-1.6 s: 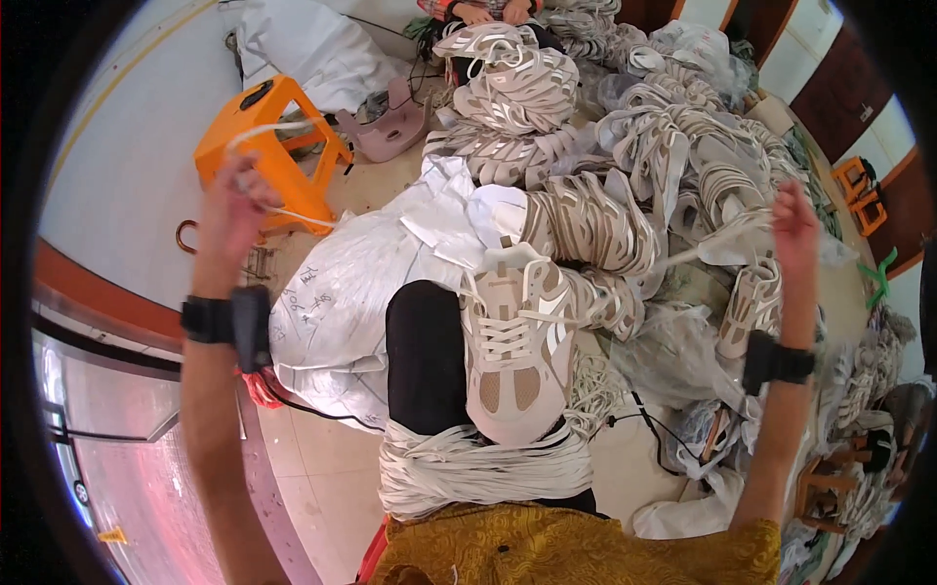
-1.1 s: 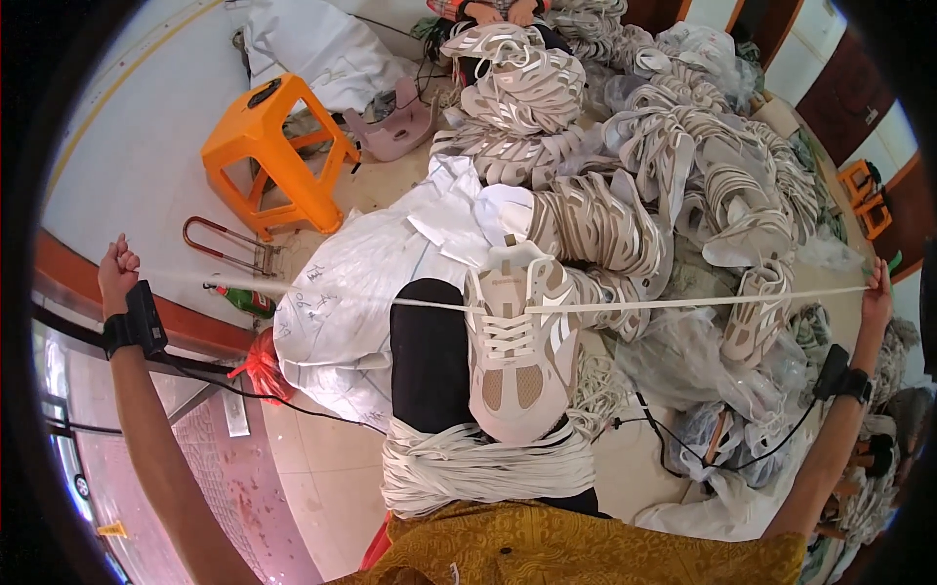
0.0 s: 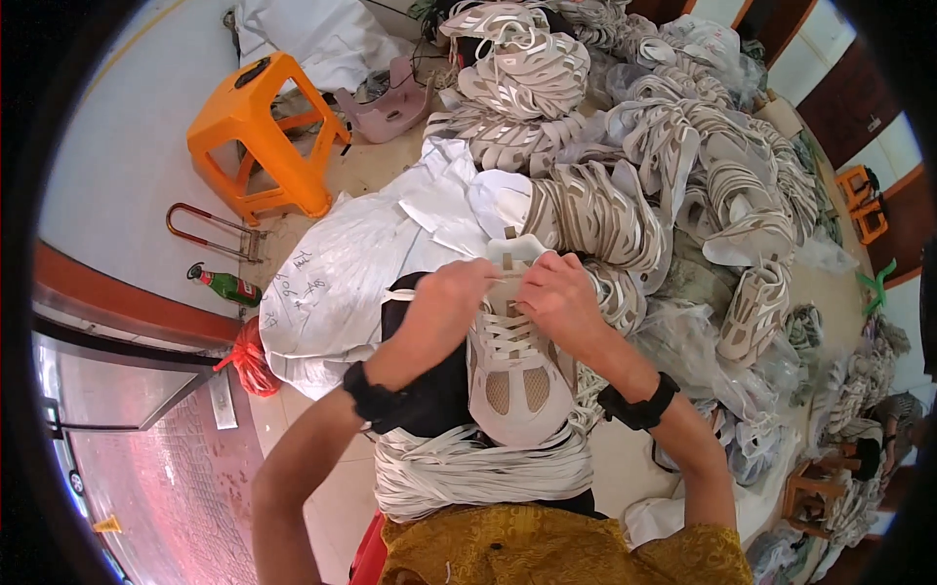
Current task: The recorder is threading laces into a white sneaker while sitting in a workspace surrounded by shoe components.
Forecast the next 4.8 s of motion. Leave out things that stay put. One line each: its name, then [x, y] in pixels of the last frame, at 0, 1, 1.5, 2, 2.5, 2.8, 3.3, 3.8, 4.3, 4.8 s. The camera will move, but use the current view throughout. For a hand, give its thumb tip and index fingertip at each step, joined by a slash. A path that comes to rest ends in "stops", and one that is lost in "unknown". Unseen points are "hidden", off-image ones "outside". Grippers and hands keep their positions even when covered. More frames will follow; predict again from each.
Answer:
flat off-white shoelace: [508, 325] [501, 345] stops
left hand: [485, 284]/[494, 276] [473, 310]/[479, 307] [478, 308]/[478, 308] [472, 310]/[474, 308] [475, 313]/[478, 307] [475, 312]/[477, 310] [472, 315]/[478, 311] [475, 319]/[481, 314] [477, 311]/[479, 306] [471, 320]/[477, 316]
right hand: [525, 304]/[532, 302] [515, 321]/[514, 315] [518, 314]/[516, 299] [512, 318]/[511, 309] [503, 314]/[502, 310] [517, 313]/[516, 307] [513, 318]/[509, 315] stops

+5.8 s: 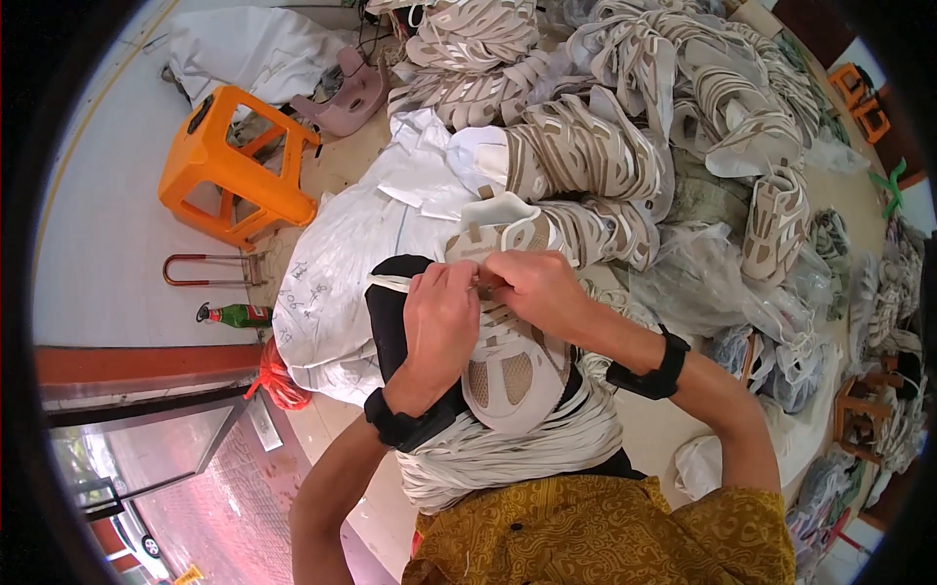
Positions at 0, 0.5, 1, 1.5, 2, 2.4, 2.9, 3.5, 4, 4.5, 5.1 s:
left hand: [470, 291]/[475, 272] [468, 286]/[473, 265] [472, 307]/[474, 277] [476, 322]/[478, 296] [449, 293]/[465, 280] [467, 329]/[477, 312] [461, 288]/[459, 283] [472, 288]/[469, 278] [468, 281]/[469, 269] [463, 278]/[463, 276] [457, 276]/[457, 276]
right hand: [496, 287]/[496, 276] [498, 283]/[488, 270] [501, 272]/[485, 247] [492, 280]/[484, 266] [474, 282]/[481, 265] [479, 288]/[462, 258] [489, 270]/[484, 249] [514, 251]/[504, 241] [486, 261]/[481, 251] [496, 266]/[474, 250] [503, 256]/[480, 238]

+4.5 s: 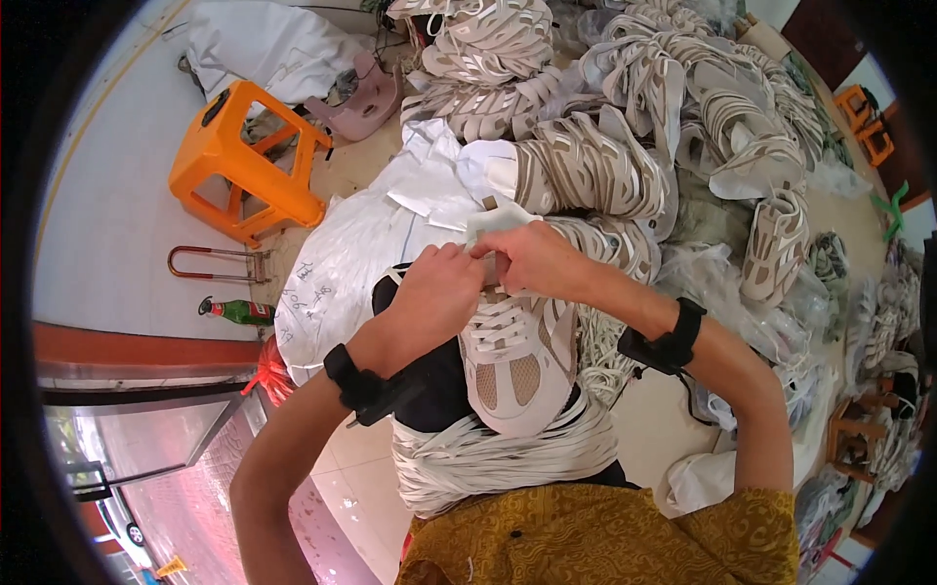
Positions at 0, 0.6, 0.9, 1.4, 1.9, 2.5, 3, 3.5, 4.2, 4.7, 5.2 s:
left hand: [470, 288]/[471, 286] [464, 286]/[464, 286] [467, 289]/[468, 287] [469, 289]/[467, 287] [467, 313]/[467, 304] [468, 295]/[473, 290] [468, 292]/[471, 289] [466, 291]/[466, 287] [479, 283]/[481, 277] [317, 268]/[322, 259] [139, 401]/[135, 397]
right hand: [503, 278]/[482, 261] [510, 268]/[488, 250] [522, 265]/[494, 246] [538, 268]/[507, 244] unknown

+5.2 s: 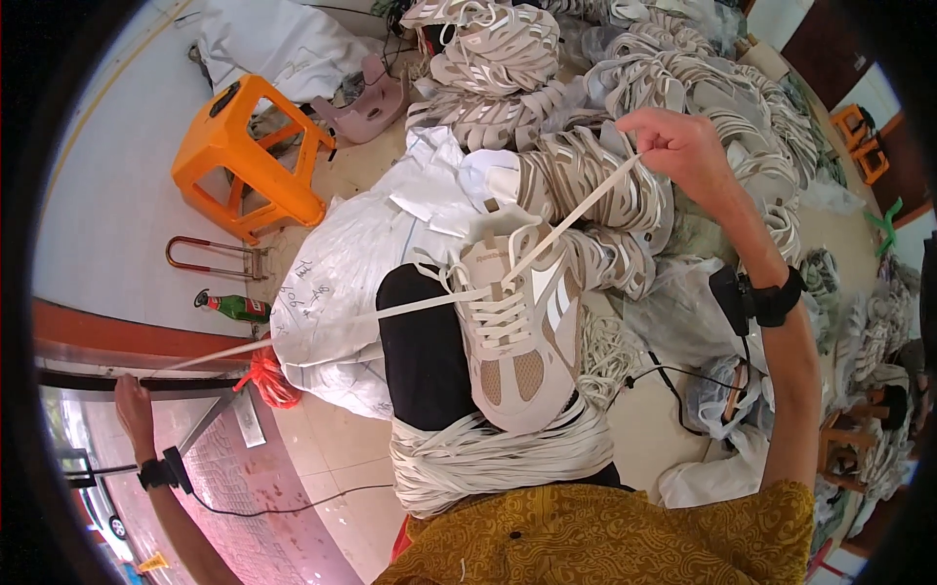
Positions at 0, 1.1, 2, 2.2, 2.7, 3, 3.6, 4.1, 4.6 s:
white and beige sneaker upper: [517, 326] [517, 326] [517, 326] [517, 326] [517, 326] [516, 320] [530, 327] stops
left hand: [133, 386]/[130, 381] [189, 296]/[187, 293] [406, 306]/[407, 297] [406, 284]/[412, 276] [169, 329]/[172, 321] [153, 349]/[161, 346] [461, 291]/[459, 287] [477, 304]/[477, 295] [480, 312]/[476, 305]
right hand: [649, 146]/[626, 127] [832, 214]/[830, 215] [620, 290]/[610, 263] [596, 279]/[588, 276] [829, 220]/[821, 208] [856, 228]/[852, 220] [494, 294]/[490, 290] [518, 319]/[512, 311] [538, 307]/[531, 304]

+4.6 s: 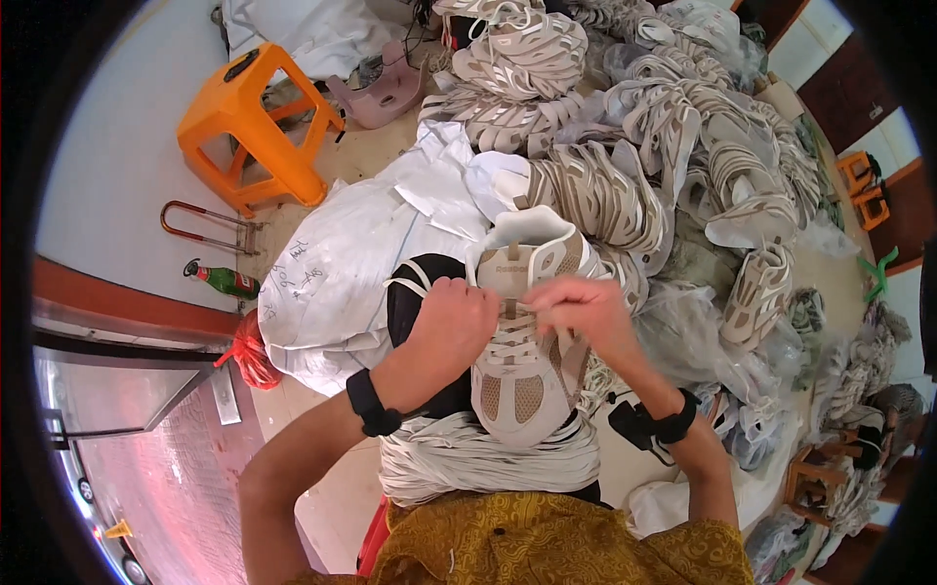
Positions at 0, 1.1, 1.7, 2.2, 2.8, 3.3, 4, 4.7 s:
white and beige sneaker upper: [526, 336] [506, 341] [502, 343] [513, 336] [526, 331] stops
left hand: [481, 315]/[478, 308] [529, 294]/[527, 295] [513, 304]/[518, 298] [486, 254]/[497, 255] [188, 250]/[191, 240] [165, 285]/[170, 283] [331, 234]/[342, 225] [475, 302]/[476, 294]
right hand: [542, 317]/[535, 314] [548, 314]/[554, 315] [547, 315]/[545, 280] [518, 318]/[518, 302] [833, 253]/[824, 245] [819, 254]/[813, 248] [585, 263]/[575, 256] [513, 325]/[514, 315]

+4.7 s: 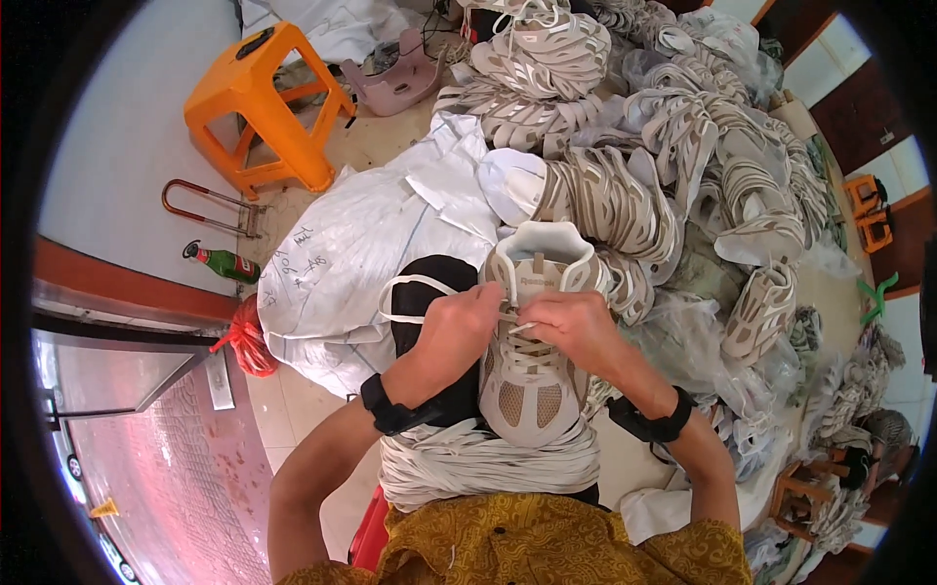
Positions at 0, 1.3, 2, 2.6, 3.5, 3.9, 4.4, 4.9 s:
white and beige sneaker upper: [534, 341] [523, 340] [514, 345] [511, 345] [543, 346] [533, 336] stops
flat off-white shoelace: [523, 331] [523, 340] [519, 343] [512, 345] [551, 338] [532, 312] [531, 311] [525, 309]
left hand: [490, 307]/[493, 299] [532, 294]/[533, 293] [547, 306]/[548, 304] [535, 304]/[533, 303] [322, 172]/[349, 160] [341, 218]/[345, 209] [293, 206]/[301, 200] [390, 225]/[400, 217]
right hand: [530, 333]/[530, 323] [565, 307]/[570, 307] [568, 318]/[573, 312] [553, 321]/[556, 317] [654, 360]/[646, 349] [761, 285]/[751, 277] [781, 287]/[773, 275] [546, 309]/[547, 303]

